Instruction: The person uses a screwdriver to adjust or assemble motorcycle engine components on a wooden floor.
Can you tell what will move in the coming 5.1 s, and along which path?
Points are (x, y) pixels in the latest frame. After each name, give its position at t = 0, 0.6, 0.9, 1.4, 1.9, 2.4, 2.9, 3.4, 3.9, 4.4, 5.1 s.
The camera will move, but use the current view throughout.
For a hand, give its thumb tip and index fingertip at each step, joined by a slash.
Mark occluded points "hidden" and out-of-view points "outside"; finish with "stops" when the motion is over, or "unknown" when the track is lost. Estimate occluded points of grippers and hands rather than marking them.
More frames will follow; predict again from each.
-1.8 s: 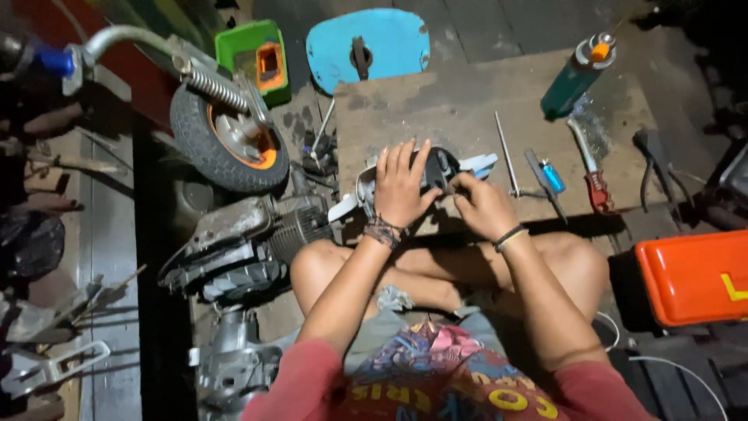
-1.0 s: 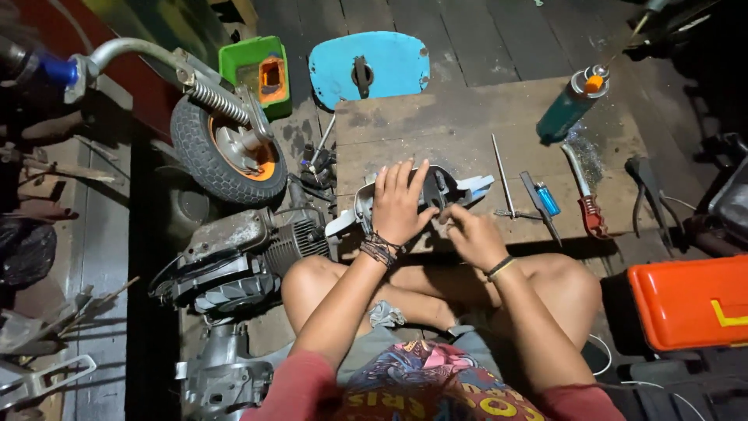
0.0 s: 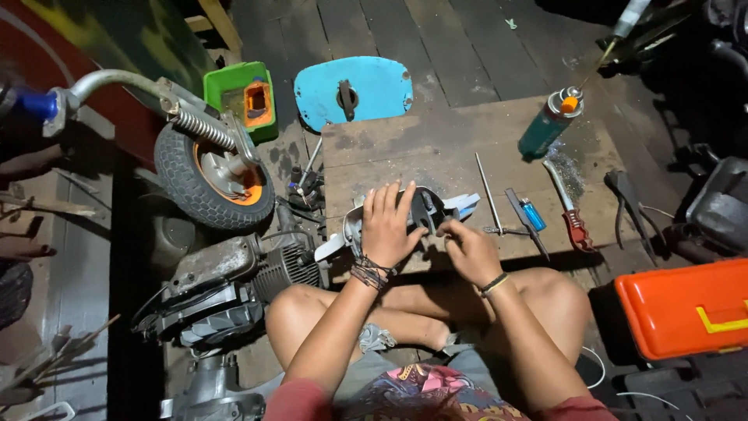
small dark folded piece of sandpaper: (443, 237) (439, 239) (434, 241) (438, 241) (441, 239) (437, 240) (434, 244) (433, 244) (433, 241) (439, 238) (433, 254)
right hand: (450, 244)/(438, 234) (450, 246)/(439, 235) (443, 248)/(438, 237) (447, 247)/(436, 237) (449, 244)/(441, 230) (443, 250)/(434, 238) (440, 251)/(431, 242) (436, 252)/(428, 242) (441, 246)/(433, 238) (443, 245)/(435, 235) (445, 259)/(432, 247)

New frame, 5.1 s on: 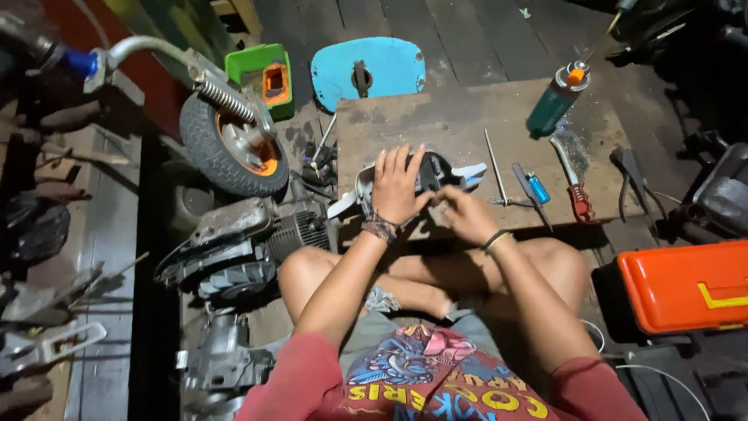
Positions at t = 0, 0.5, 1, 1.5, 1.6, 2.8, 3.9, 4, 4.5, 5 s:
small dark folded piece of sandpaper: (438, 209) (445, 208) (452, 199) (449, 191) (446, 193) (448, 189) (457, 184) (453, 183) (453, 186) (462, 192)
right hand: (449, 214)/(437, 202) (450, 221)/(443, 207) (462, 209)/(451, 198) (460, 201)/(448, 192) (455, 205)/(444, 195) (443, 192)/(443, 182) (458, 191)/(458, 174) (454, 190)/(454, 174) (457, 192)/(457, 177) (463, 200)/(461, 187)

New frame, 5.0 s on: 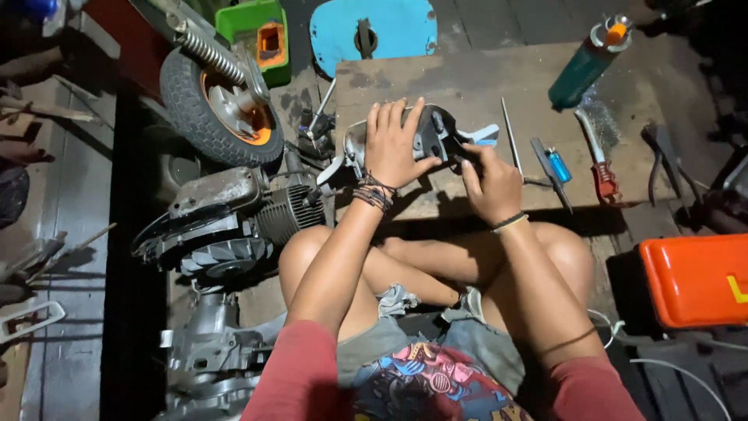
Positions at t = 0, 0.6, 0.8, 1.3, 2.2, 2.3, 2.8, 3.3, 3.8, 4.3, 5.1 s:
right hand: (469, 166)/(467, 151) (454, 167)/(453, 153) (457, 163)/(454, 149) (465, 155)/(468, 141) (460, 162)/(466, 145) (456, 170)/(457, 153) (456, 169)/(459, 152) (458, 164)/(462, 146) (468, 157)/(470, 142) (461, 165)/(461, 149) (453, 172)/(456, 156)

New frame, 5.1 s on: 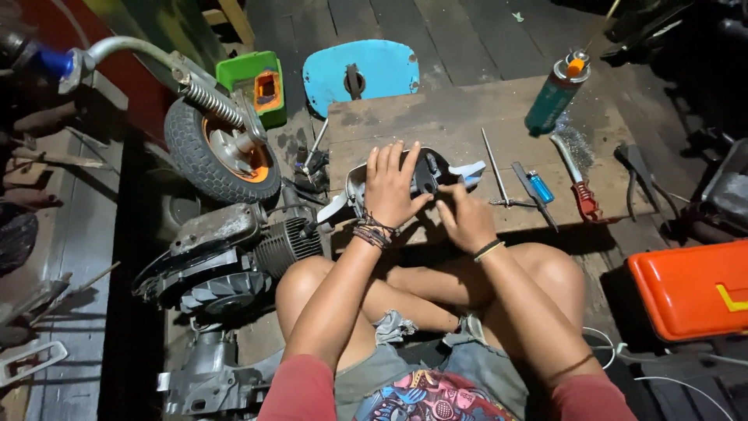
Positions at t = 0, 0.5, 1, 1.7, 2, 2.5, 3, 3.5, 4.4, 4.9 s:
small dark folded piece of sandpaper: (444, 199) (444, 194) (454, 190) (446, 200) (443, 201) (457, 186) (449, 192) (443, 196) (447, 197) (452, 193)
right hand: (442, 206)/(443, 191) (441, 202)/(443, 187) (450, 195)/(450, 181) (442, 207)/(442, 193) (439, 205)/(442, 192) (454, 191)/(456, 179) (446, 196)/(447, 185) (440, 204)/(442, 191) (443, 204)/(445, 189) (450, 201)/(451, 186)

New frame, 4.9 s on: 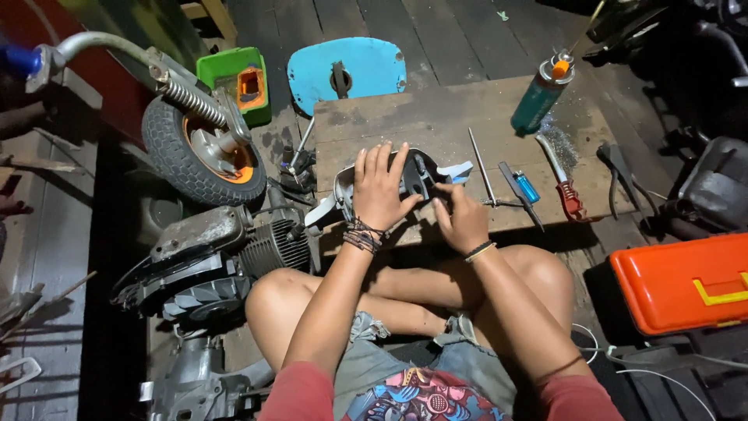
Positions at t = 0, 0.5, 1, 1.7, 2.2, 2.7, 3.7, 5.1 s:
right hand: (438, 204)/(440, 189) (440, 202)/(443, 189) (439, 202)/(442, 189) (442, 204)/(443, 189) (442, 201)/(445, 188) (440, 201)/(444, 188) (432, 185)/(439, 179) (426, 190)/(427, 178)

